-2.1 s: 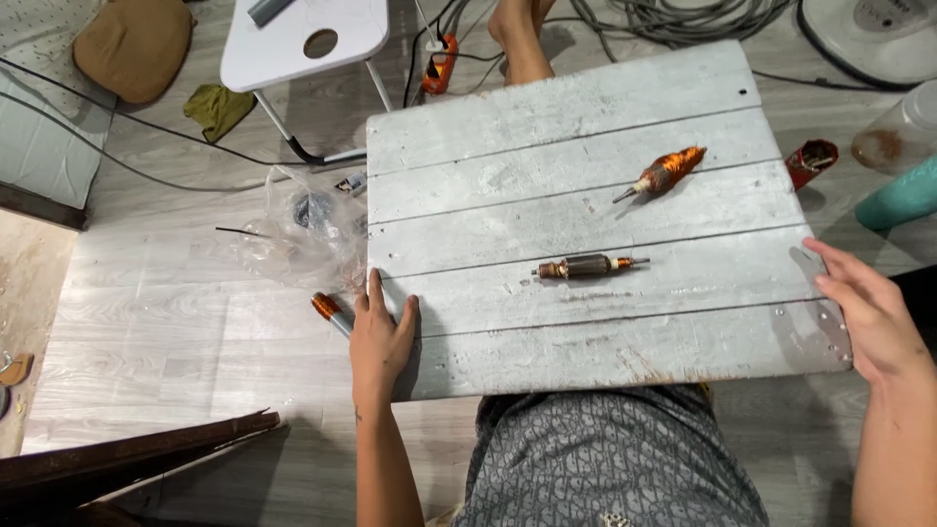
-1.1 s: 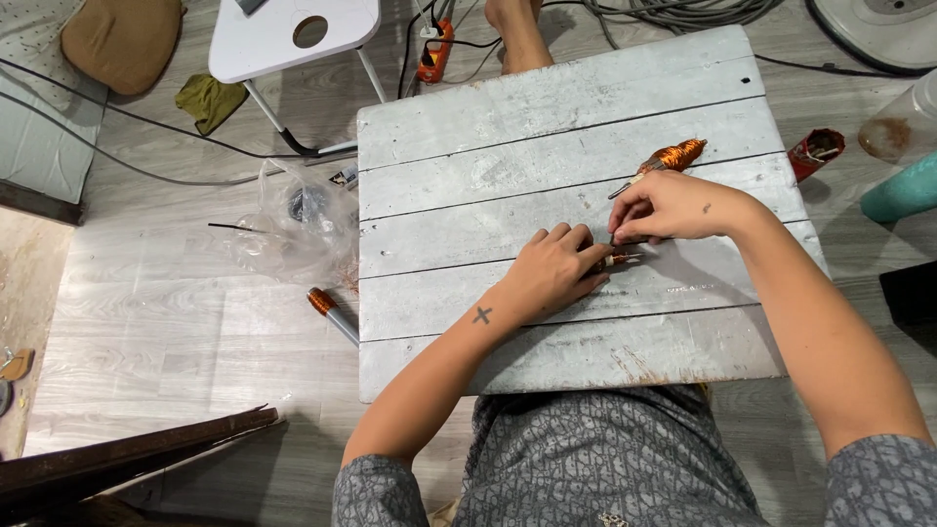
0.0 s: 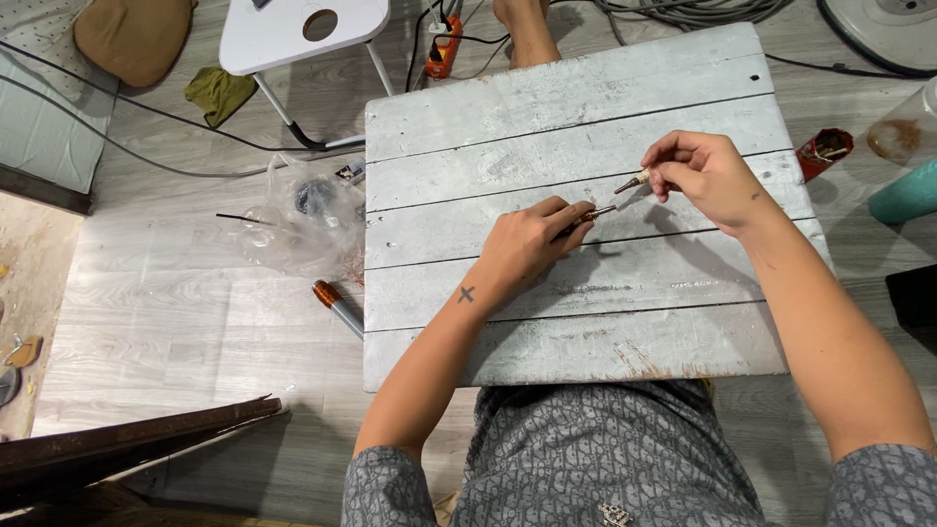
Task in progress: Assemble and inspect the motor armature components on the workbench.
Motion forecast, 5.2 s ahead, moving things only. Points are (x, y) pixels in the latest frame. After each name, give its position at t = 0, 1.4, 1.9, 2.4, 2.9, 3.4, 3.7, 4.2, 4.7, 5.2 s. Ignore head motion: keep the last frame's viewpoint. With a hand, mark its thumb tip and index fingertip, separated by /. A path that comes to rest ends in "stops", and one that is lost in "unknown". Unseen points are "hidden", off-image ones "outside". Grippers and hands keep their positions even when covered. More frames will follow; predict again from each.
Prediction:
dark motor armature with small copper coil: (568, 228) (561, 219) (557, 217) (555, 217) (544, 206) (531, 204) (536, 213) (557, 250) (541, 212) (555, 241)
left hand: (587, 224)/(591, 210) (577, 213)/(578, 199) (572, 211)/(576, 198) (571, 209)/(573, 194) (561, 200)/(563, 182) (560, 205)/(554, 190) (566, 234)/(559, 203) (570, 276)/(571, 248) (569, 224)/(553, 204) (552, 255)/(549, 237)
right hand: (658, 170)/(644, 163) (607, 204)/(587, 167) (609, 199)/(596, 177) (606, 198)/(602, 202) (591, 217)/(582, 225) (599, 212)/(583, 223) (595, 207)/(579, 222) (599, 222)/(580, 220) (598, 213)/(592, 219) (596, 218)/(591, 218)

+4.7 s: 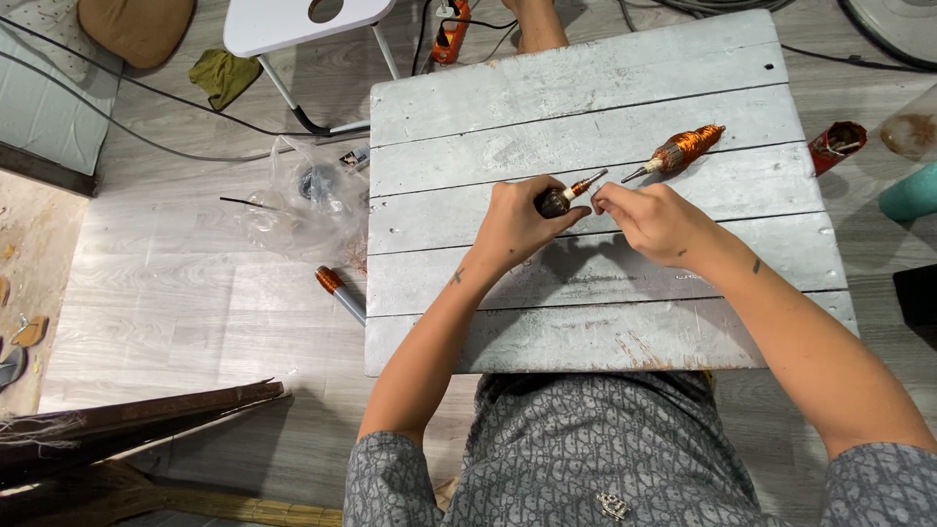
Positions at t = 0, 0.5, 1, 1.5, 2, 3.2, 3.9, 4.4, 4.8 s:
dark motor armature with small copper coil: (552, 202) (564, 232) (552, 206) (565, 232) (556, 215) (556, 212) (562, 235) (556, 213) (557, 203)
left hand: (580, 214)/(565, 194) (562, 247)/(559, 228) (559, 218)/(548, 196) (576, 247)/(576, 226) (567, 228)/(558, 217) (570, 226)/(559, 211) (583, 251)/(584, 237) (576, 225)/(564, 225) (585, 210)/(578, 210)

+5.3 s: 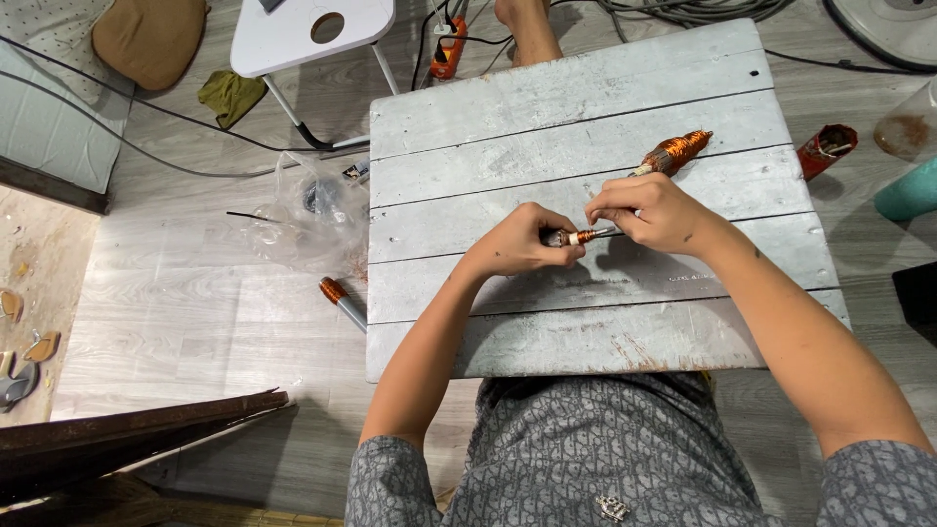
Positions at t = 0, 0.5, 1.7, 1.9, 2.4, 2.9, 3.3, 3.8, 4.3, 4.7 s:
dark motor armature with small copper coil: (555, 239) (557, 237) (546, 218) (550, 219) (555, 215) (563, 219) (567, 227) (552, 229) (546, 216) (561, 215)
left hand: (578, 254)/(576, 252) (589, 244)/(593, 237) (572, 211)/(576, 206) (580, 215)/(580, 208) (582, 208)/(584, 202) (578, 192)/(585, 197) (579, 196)/(583, 202) (565, 183)/(569, 190) (537, 171)/(548, 174) (558, 181)/(565, 182)
right hand: (593, 204)/(584, 219) (595, 222)/(592, 225) (600, 200)/(597, 193) (591, 207)/(586, 194) (594, 209)/(595, 206) (596, 198)/(595, 201) (592, 201)/(594, 205) (614, 190)/(610, 196) (560, 226)/(556, 220) (550, 231)/(564, 226)

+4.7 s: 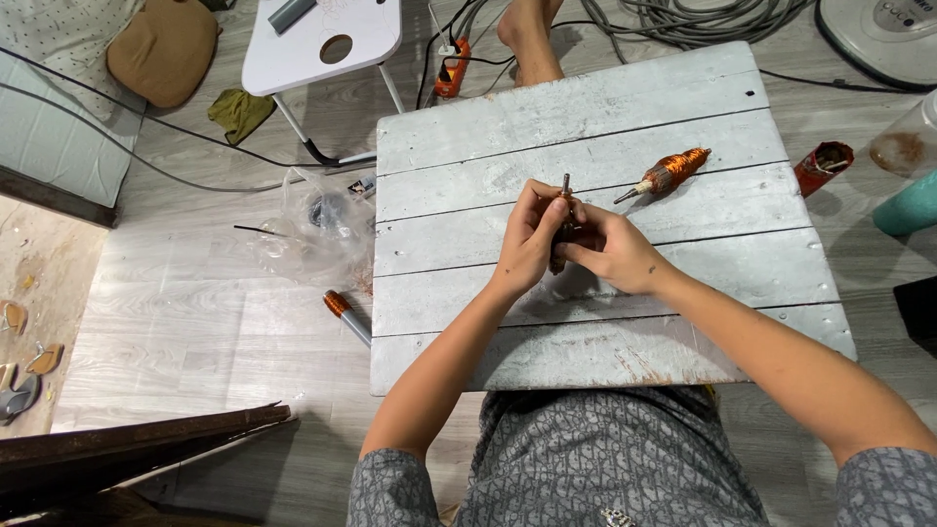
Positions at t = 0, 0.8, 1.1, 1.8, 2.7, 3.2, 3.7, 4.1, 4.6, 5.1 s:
dark motor armature with small copper coil: (562, 231) (570, 233) (570, 232) (570, 235) (583, 227) (580, 215) (589, 220) (591, 222) (591, 222) (591, 232)
left hand: (559, 199)/(566, 199) (574, 204)/(567, 189) (575, 201)/(565, 198) (573, 202)/(567, 201) (573, 201)/(564, 196) (565, 195)/(556, 191) (575, 199)/(565, 194) (574, 200)/(564, 195) (574, 205)/(558, 197) (561, 228)/(554, 169)
right hand: (552, 247)/(565, 242) (559, 248)/(563, 248) (555, 245)/(563, 249) (553, 245)/(567, 255) (566, 239)/(575, 213) (577, 229)/(570, 202) (575, 232)/(574, 201) (576, 232)/(572, 202) (579, 233)/(575, 205) (584, 249)/(596, 219)

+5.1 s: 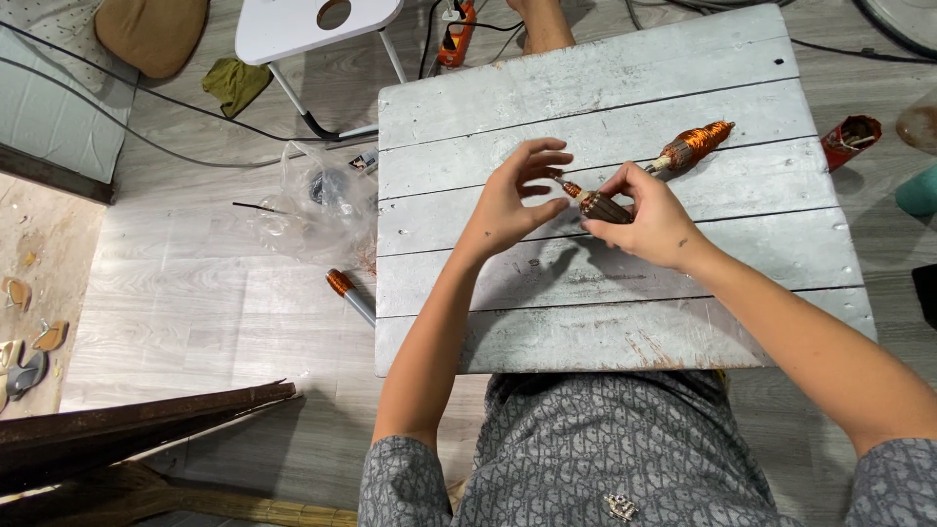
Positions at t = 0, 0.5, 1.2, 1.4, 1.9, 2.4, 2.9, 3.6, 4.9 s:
dark motor armature with small copper coil: (602, 209) (580, 214) (556, 215) (558, 218) (567, 231) stops
armature thickly wound with copper wire: (690, 148) (690, 148) (690, 148) (690, 148) (682, 149) (675, 157) (632, 159) (620, 158) (631, 139)
left hand: (570, 206)/(564, 141) (529, 211)/(532, 205) (503, 222)/(508, 210) (534, 230)/(558, 182) (577, 254)/(574, 227) (581, 221)/(572, 210) (567, 192)/(565, 159) (585, 187)/(585, 148) (588, 151)/(588, 119)
right hand: (594, 228)/(608, 196) (576, 223)/(572, 195) (712, 119)/(692, 106) (723, 158)/(698, 123) (677, 177)/(659, 143) (663, 173)/(660, 177) (647, 167)/(647, 152) (655, 151)/(661, 140) (663, 153)/(649, 136)

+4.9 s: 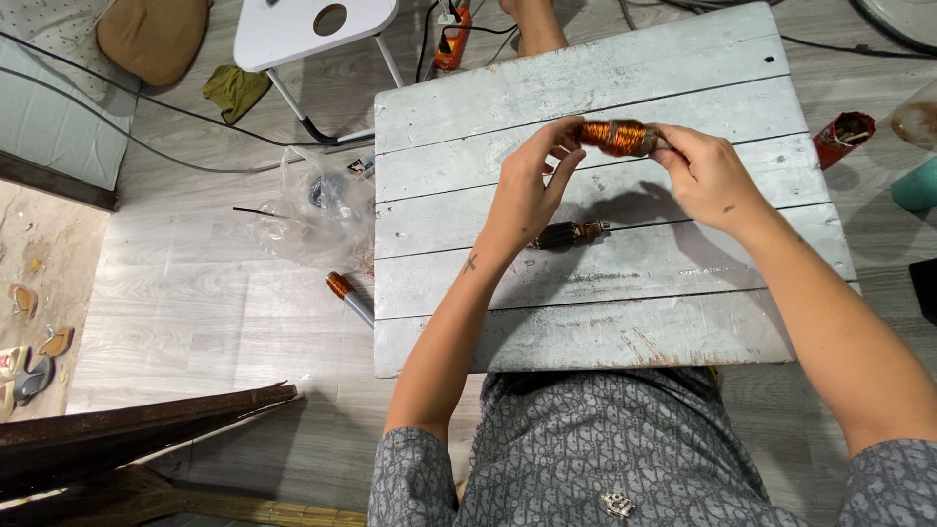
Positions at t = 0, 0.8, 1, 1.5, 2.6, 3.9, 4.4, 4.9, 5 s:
armature thickly wound with copper wire: (622, 138) (630, 126) (628, 127) (623, 130) (601, 148) (615, 150) (612, 159) (608, 165) (605, 166)
left hand: (582, 150)/(581, 118) (603, 156)/(604, 153) (605, 149)/(611, 154) (614, 168)/(619, 170) (600, 175)/(587, 113) (619, 179)/(612, 147) (617, 194)/(605, 160) (571, 162)/(573, 157) (568, 163)/(571, 159)
right hand: (657, 151)/(644, 134) (666, 136)/(663, 110) (663, 138)/(660, 109) (660, 140)/(655, 117) (636, 165)/(615, 151) (614, 162)/(602, 136) (614, 172)/(611, 143) (607, 180)/(606, 146) (604, 181)/(603, 147)

